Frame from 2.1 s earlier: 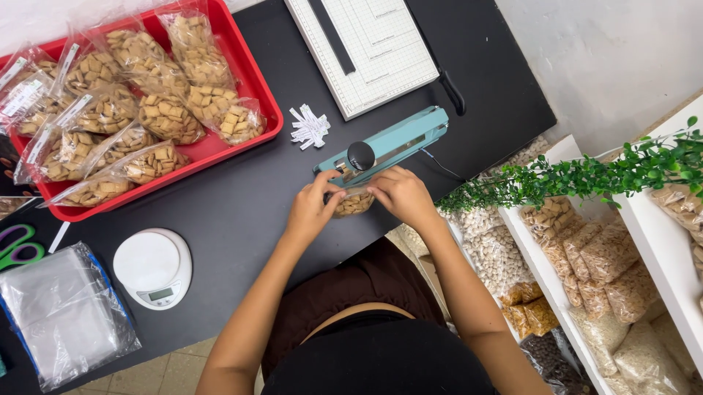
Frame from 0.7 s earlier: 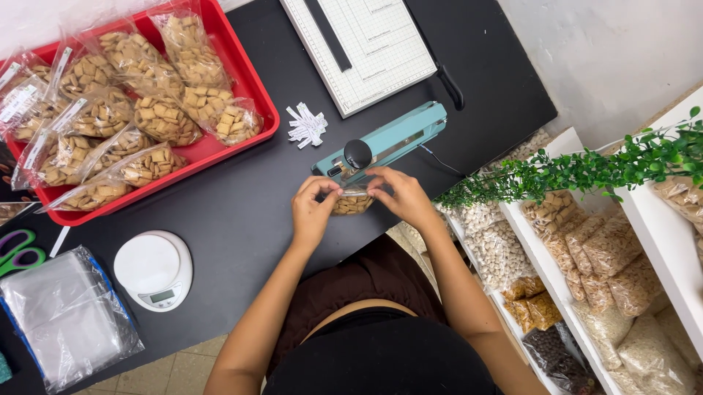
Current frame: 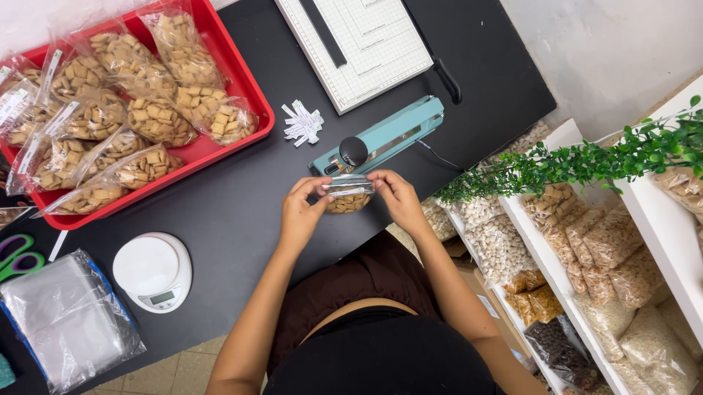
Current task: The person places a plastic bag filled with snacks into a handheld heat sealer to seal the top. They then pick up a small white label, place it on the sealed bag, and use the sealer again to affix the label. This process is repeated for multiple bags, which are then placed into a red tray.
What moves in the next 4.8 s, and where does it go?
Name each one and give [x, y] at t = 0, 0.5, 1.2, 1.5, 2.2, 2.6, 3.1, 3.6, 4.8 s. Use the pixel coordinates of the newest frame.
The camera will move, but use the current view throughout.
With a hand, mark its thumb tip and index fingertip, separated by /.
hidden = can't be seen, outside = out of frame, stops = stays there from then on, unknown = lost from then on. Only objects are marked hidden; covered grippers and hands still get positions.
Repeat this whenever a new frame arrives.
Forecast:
clear bag of square snacks: [348, 199] [347, 199] [348, 199] [349, 197] [349, 197] [367, 192] [396, 172] stops
left hand: [333, 199]/[330, 181] [325, 199]/[325, 187] [327, 191]/[326, 184] [332, 191]/[333, 189] [332, 190]/[333, 189] [339, 184]/[342, 183] [356, 143]/[361, 129] [369, 150]/[364, 133] [352, 148]/[342, 137]
right hand: [377, 180]/[369, 176] [369, 189]/[366, 180] [373, 183]/[371, 187] [373, 181]/[373, 186] [374, 184]/[363, 187] [380, 163]/[374, 175] [402, 136]/[397, 142] stops

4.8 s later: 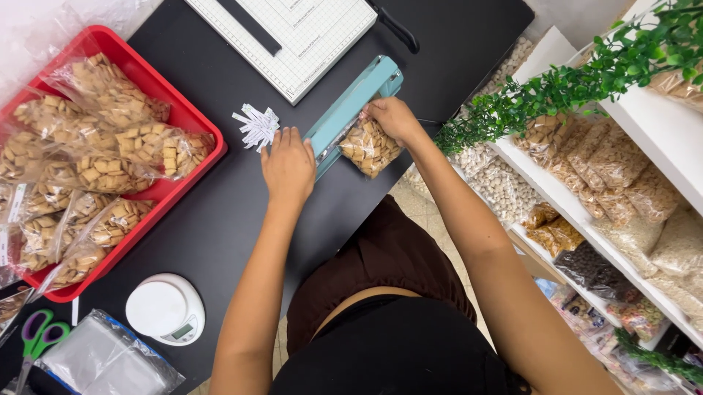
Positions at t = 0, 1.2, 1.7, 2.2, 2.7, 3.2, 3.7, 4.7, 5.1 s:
clear bag of square snacks: [369, 146] [366, 140] [365, 141] [362, 143] [358, 147] [319, 207] [111, 206] [144, 192] [144, 192]
clear bag of square snacks: [113, 173] [113, 173] [113, 173] [113, 173] [113, 173] [113, 173] [113, 173] [111, 175] [72, 174]
left hand: [306, 141]/[295, 130] [298, 132]/[293, 131] [302, 134]/[294, 131] [303, 119]/[298, 114] [288, 119]/[291, 107] [310, 204]/[304, 196] [84, 222]/[92, 215] [76, 169]/[54, 162] [21, 172]/[34, 173]
right hand: [361, 108]/[360, 118] [363, 106]/[358, 112] [364, 107]/[358, 112] [361, 108]/[357, 118] [365, 115]/[359, 120] [322, 179]/[315, 188] [305, 208]/[295, 210] [304, 217]/[299, 221] [306, 210]/[301, 213]

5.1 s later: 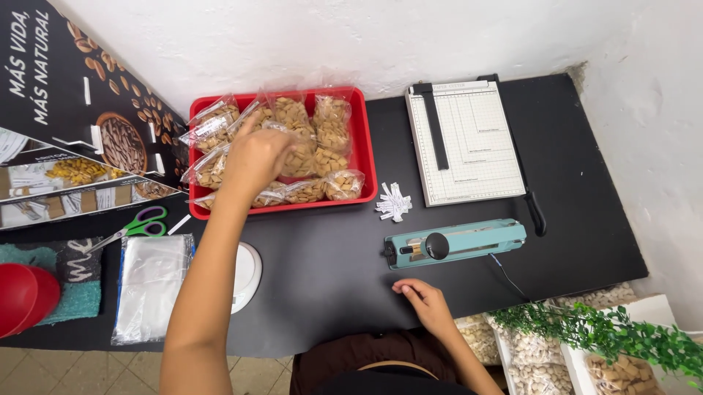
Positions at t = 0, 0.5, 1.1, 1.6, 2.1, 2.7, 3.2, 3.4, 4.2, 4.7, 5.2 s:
clear bag of square snacks: [297, 156] [387, 287] [405, 283] [407, 285] [410, 284] [449, 267] [454, 269] [456, 271] [461, 271] stops
left hand: [298, 143]/[299, 146] [398, 263]/[406, 259] [397, 259]/[391, 247] [410, 258]/[415, 252] [401, 246]/[405, 245] [461, 224]/[465, 224] [470, 229]/[468, 215] [463, 232]/[464, 235] [459, 227]/[480, 223] [473, 233]/[483, 229] [474, 227]/[489, 221]
right hand: [404, 287]/[394, 286] [409, 311]/[378, 258] [407, 314]/[412, 263] [408, 314]/[416, 267] [420, 299]/[419, 269] [460, 278]/[458, 266] [466, 281]/[462, 273] [467, 280]/[463, 273] [475, 279]/[470, 274] stops

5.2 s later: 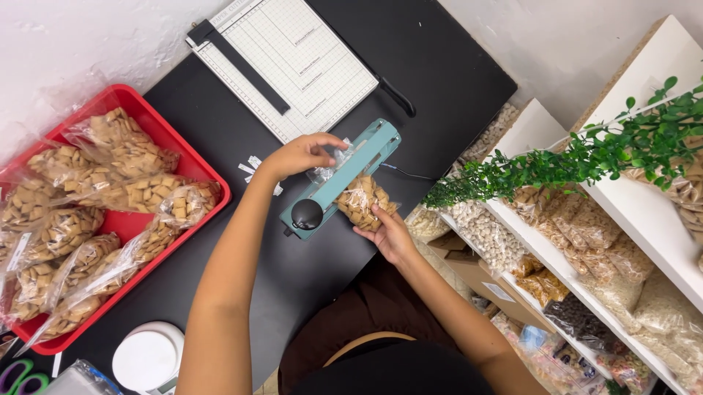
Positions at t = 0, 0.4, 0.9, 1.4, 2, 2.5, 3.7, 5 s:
left hand: [337, 164]/[347, 147] [323, 180]/[334, 167] [317, 183]/[318, 167] [317, 184]/[313, 178] [311, 180]/[313, 174] [318, 184]/[312, 172] [335, 175]/[340, 162] [327, 173]/[342, 153]
right hand: [374, 203]/[371, 199] [375, 203]/[371, 200] [372, 205]/[379, 194] [343, 148]/[342, 147] [347, 157]/[347, 156] [341, 148]/[345, 150] [346, 144]/[342, 145] [350, 137]/[345, 137]

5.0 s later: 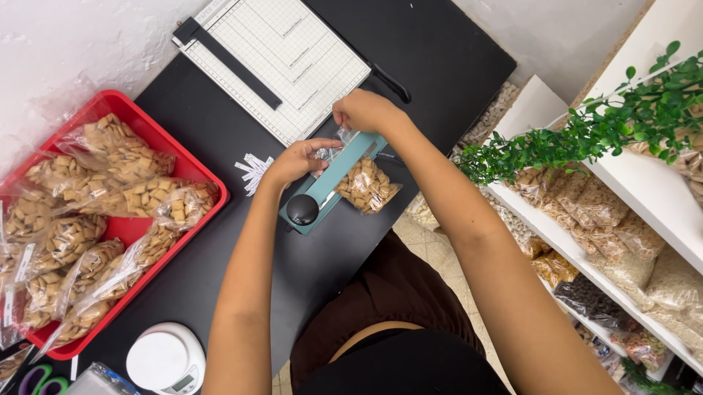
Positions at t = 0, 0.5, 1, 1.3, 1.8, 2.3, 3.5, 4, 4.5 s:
right hand: [348, 127]/[343, 127] [391, 190]/[399, 174] [382, 199]/[390, 189] [383, 198]/[388, 189] [380, 202]/[385, 192] [375, 208]/[378, 197] [379, 199]/[382, 193] [367, 198]/[358, 165] [275, 233]/[263, 195]

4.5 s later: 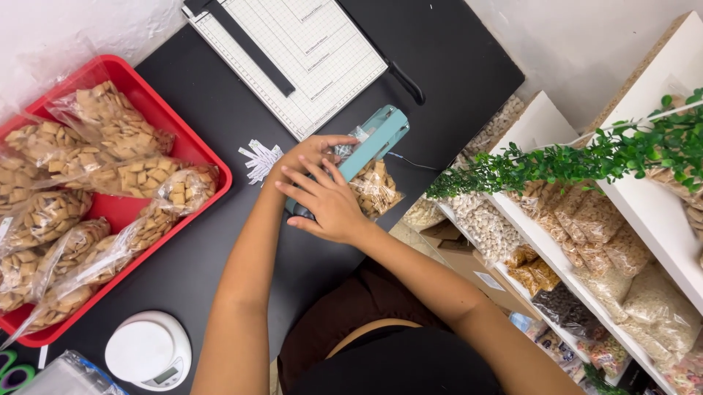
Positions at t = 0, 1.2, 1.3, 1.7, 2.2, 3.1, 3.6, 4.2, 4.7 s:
clear bag of square snacks: [373, 188] [369, 184] [369, 184] [370, 184] [372, 184] [373, 186] [344, 227] [322, 245] [316, 248]
left hand: [337, 159]/[358, 142] [336, 157]/[356, 139] [335, 156]/[356, 139] [336, 156]/[356, 139] [339, 156]/[359, 138] [340, 157]/[357, 134] [311, 212]/[317, 202] [306, 241]/[314, 230] [285, 210]/[284, 206]
right hand: [285, 225]/[276, 184] [283, 212]/[272, 195] [283, 211]/[274, 196] [282, 212]/[276, 200] [285, 209]/[286, 201] [379, 194]/[401, 163] [348, 250]/[351, 207] [333, 248]/[332, 225] [336, 238]/[335, 234]

